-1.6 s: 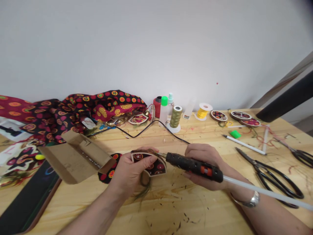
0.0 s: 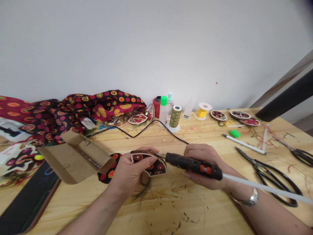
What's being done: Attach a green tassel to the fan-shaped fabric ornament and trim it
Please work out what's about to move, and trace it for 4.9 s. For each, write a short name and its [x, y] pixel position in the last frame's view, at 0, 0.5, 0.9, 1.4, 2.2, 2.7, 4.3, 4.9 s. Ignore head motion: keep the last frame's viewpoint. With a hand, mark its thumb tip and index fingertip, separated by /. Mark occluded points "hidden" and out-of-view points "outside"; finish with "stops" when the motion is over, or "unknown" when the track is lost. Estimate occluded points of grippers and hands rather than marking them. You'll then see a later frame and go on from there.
black hot glue gun: [195, 166] [195, 164] [218, 133] [190, 156] [212, 158] [211, 162] [210, 149] [210, 149]
right hand: [184, 173]/[190, 173] [186, 171]/[192, 172] [205, 136]/[212, 142] [192, 154]/[190, 154] [212, 151]/[210, 154] [211, 152]/[210, 158] [266, 164]/[264, 169] [274, 179]/[266, 168]

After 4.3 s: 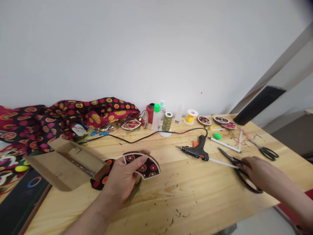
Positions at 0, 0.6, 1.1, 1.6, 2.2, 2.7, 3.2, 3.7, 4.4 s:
large black scissors: [241, 167] [240, 168] [226, 151] [181, 168] stops
left hand: [148, 157]/[147, 152] [148, 156]/[147, 152] [148, 157]/[147, 152] [145, 154]/[145, 151] [147, 155]/[145, 143] stops
right hand: [241, 160]/[240, 166] [248, 173]/[242, 164] [217, 155]/[211, 145] [171, 178]/[183, 182] [170, 180]/[183, 178] [170, 181]/[184, 178] [170, 182]/[182, 181] [171, 179]/[182, 179] [170, 177]/[185, 175]

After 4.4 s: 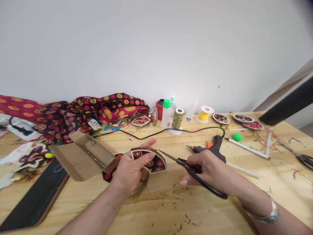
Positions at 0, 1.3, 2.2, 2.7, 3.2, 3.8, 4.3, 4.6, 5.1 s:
fan-shaped fabric ornament with green tassel: [150, 159] [164, 192] [161, 175] [161, 177] [162, 177] [162, 177] [163, 177] [162, 177] [161, 175]
large black scissors: [193, 172] [180, 178] stops
left hand: [155, 153]/[152, 138] [168, 197]/[168, 187] [168, 172]/[169, 149] [169, 174]/[169, 172] [169, 174]/[170, 168] [169, 175]/[170, 172] stops
right hand: [179, 179]/[196, 179] [173, 176]/[160, 171] [177, 168]/[170, 162] [174, 173]/[168, 169] [176, 170]/[173, 173] [176, 169]/[172, 173] [174, 171]/[173, 174] [175, 173]/[173, 173] [175, 172]/[175, 176]

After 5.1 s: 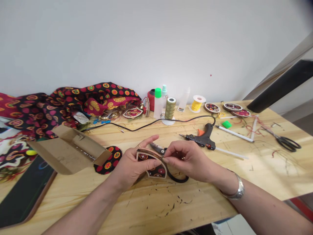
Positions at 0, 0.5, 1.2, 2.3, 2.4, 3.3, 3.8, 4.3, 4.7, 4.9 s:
left hand: [160, 161]/[161, 159] [160, 161]/[161, 159] [160, 161]/[162, 158] [160, 159]/[160, 156] [161, 158]/[160, 157] [160, 160]/[162, 152] [161, 160]/[161, 157] [160, 158]/[161, 154] [161, 158]/[162, 150] [161, 159]/[161, 156]
right hand: [166, 160]/[166, 163] [165, 160]/[163, 161] [165, 159]/[164, 162] [164, 156]/[166, 163] [163, 157]/[163, 162] [165, 155]/[174, 168] [162, 157]/[167, 165] [161, 155]/[167, 164] [163, 150]/[170, 165] [161, 155]/[168, 164]

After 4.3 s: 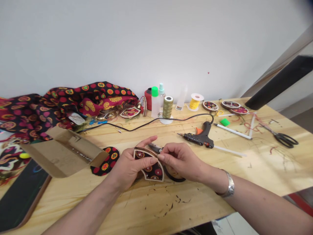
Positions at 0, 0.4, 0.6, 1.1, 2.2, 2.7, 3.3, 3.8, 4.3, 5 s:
left hand: [158, 158]/[158, 154] [158, 158]/[159, 150] [158, 159]/[158, 156] [158, 157]/[158, 153] [158, 157]/[159, 142] [156, 155]/[157, 138] [156, 156]/[157, 138] [157, 158]/[158, 139] [158, 160]/[158, 155] [156, 157]/[158, 140]

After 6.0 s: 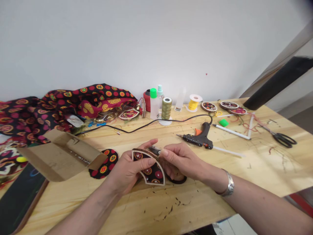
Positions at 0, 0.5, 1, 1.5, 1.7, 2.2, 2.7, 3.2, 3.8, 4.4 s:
fan-shaped fabric ornament with green tassel: [150, 165] [148, 163] [147, 163] [148, 164] [148, 166] [149, 166] [150, 167] [153, 165] [160, 168] [160, 179]
left hand: [157, 159]/[157, 141] [154, 156]/[154, 148] [153, 155]/[153, 138] [154, 156]/[155, 153] [155, 158]/[155, 156] [156, 158]/[156, 156] [157, 161]/[157, 157] [154, 157]/[155, 152] [152, 155]/[153, 154] [159, 165]/[161, 164]
right hand: [159, 152]/[167, 168] [155, 163]/[161, 165] [156, 171]/[156, 168] [167, 151]/[161, 153] [167, 149]/[163, 150] [158, 164]/[155, 158] [160, 164]/[158, 165] [162, 162]/[161, 163] [166, 161]/[167, 162] [168, 170]/[167, 172]

